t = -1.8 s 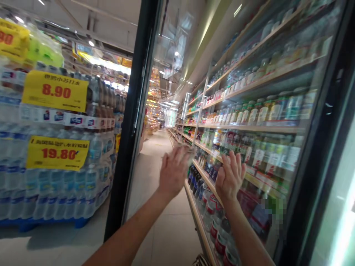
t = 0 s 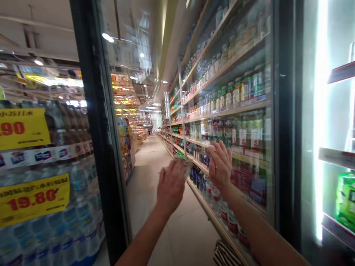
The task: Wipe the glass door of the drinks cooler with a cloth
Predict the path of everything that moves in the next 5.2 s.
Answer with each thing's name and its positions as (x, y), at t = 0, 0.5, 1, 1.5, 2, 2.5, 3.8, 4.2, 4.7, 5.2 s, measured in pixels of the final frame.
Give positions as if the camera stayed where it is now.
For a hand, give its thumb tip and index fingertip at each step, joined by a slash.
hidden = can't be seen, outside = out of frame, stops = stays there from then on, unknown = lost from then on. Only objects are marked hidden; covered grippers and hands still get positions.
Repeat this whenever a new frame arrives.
small pale cloth: (179, 167) (167, 142) (159, 127) (145, 117) (133, 160) (146, 180) (149, 149) (171, 144) (174, 130) (186, 148)
left hand: (179, 175)/(183, 163) (176, 154)/(176, 141) (175, 142)/(172, 128) (162, 135)/(158, 121) (151, 172)/(144, 158) (159, 190)/(153, 177) (162, 165)/(158, 151) (176, 156)/(177, 142) (182, 143)/(184, 129) (187, 164)/(179, 143)
right hand: (212, 158)/(206, 149) (212, 159)/(212, 145) (213, 159)/(214, 145) (213, 159)/(214, 145) (213, 159)/(211, 147) (213, 159)/(212, 146) (216, 162)/(215, 147) (216, 164)/(216, 148) (216, 164)/(219, 148) (190, 160)/(189, 142)

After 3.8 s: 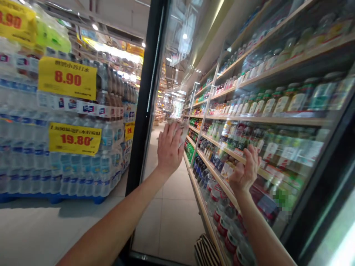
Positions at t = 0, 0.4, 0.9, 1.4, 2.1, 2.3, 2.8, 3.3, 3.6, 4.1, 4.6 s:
small pale cloth: (178, 130) (201, 132) (208, 120) (216, 140) (211, 152) (268, 169) (277, 181) (301, 187) (259, 169) (258, 156) (270, 137)
left hand: (185, 149)/(187, 135) (201, 145)/(207, 132) (211, 134)/(218, 122) (210, 156)/(212, 133) (198, 153)/(199, 135) (197, 154)/(200, 138) (198, 160)/(201, 143) (198, 161)/(202, 145) (198, 162)/(201, 145) (197, 162)/(201, 147) (202, 134)/(201, 116)
right hand: (240, 164)/(243, 150) (239, 167)/(246, 151) (239, 167)/(250, 152) (216, 153)/(222, 136) (213, 164)/(211, 152) (249, 172)/(253, 160) (257, 185)/(259, 174) (276, 188)/(277, 176) (256, 176)/(251, 165) (255, 159)/(252, 149) (264, 145)/(262, 134)

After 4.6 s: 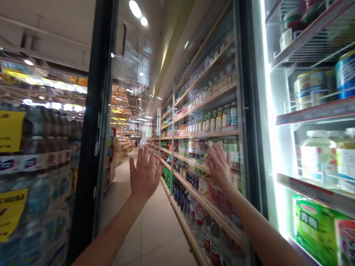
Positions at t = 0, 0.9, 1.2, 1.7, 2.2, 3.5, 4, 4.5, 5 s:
small pale cloth: (212, 151) (177, 152) (195, 138) (187, 137) (198, 149) (229, 182) (230, 187) (226, 195) (231, 198)
left hand: (160, 164)/(155, 148) (159, 167)/(155, 152) (156, 169)/(151, 153) (145, 167)/(136, 150) (145, 168)/(137, 151) (166, 207)/(167, 190) (168, 212)/(169, 195) (170, 220)/(170, 202) (170, 228)/(169, 209)
right hand: (211, 159)/(208, 150) (173, 162)/(172, 154) (189, 145)/(190, 132) (181, 146)/(180, 134) (192, 157)/(191, 146) (221, 188)/(226, 175) (217, 193)/(222, 180) (216, 203)/(220, 189) (220, 207)/(225, 192)

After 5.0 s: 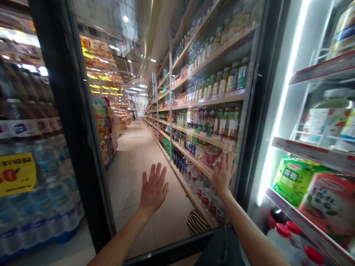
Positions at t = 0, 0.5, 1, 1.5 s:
small pale cloth: (224, 159) (220, 162) (208, 176) (195, 169)
left hand: (168, 182)/(166, 167) (167, 185)/(166, 171) (166, 190)/(167, 175) (147, 196)/(145, 181)
right hand: (213, 166)/(219, 155) (210, 172)/(214, 160) (204, 180)/(207, 168) (189, 180)/(189, 168)

